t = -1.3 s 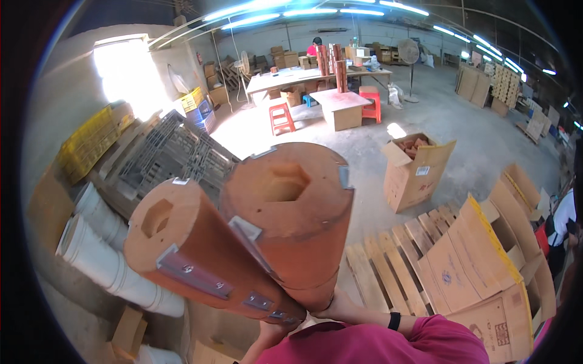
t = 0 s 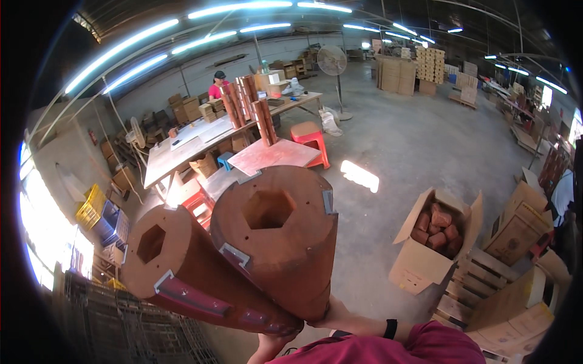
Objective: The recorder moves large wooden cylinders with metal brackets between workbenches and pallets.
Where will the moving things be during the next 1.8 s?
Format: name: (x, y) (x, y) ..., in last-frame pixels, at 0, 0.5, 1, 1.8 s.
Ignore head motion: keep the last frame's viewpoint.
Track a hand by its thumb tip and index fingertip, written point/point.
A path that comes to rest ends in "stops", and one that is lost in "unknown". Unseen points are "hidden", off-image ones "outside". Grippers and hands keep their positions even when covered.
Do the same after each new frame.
wooden cylinder stack with metal brackets: (208, 278) (231, 192) (264, 142) (280, 138)
wooden cylinder stack with metal brackets: (284, 244) (286, 166) (307, 128) (309, 115)
left hand: (297, 332)/(289, 319) (293, 229)/(284, 220) (292, 167)/(288, 162) (292, 147)/(289, 147)
right hand: (309, 323)/(314, 295) (299, 219)/(304, 202) (298, 165)/(301, 152) (295, 132)/(293, 135)

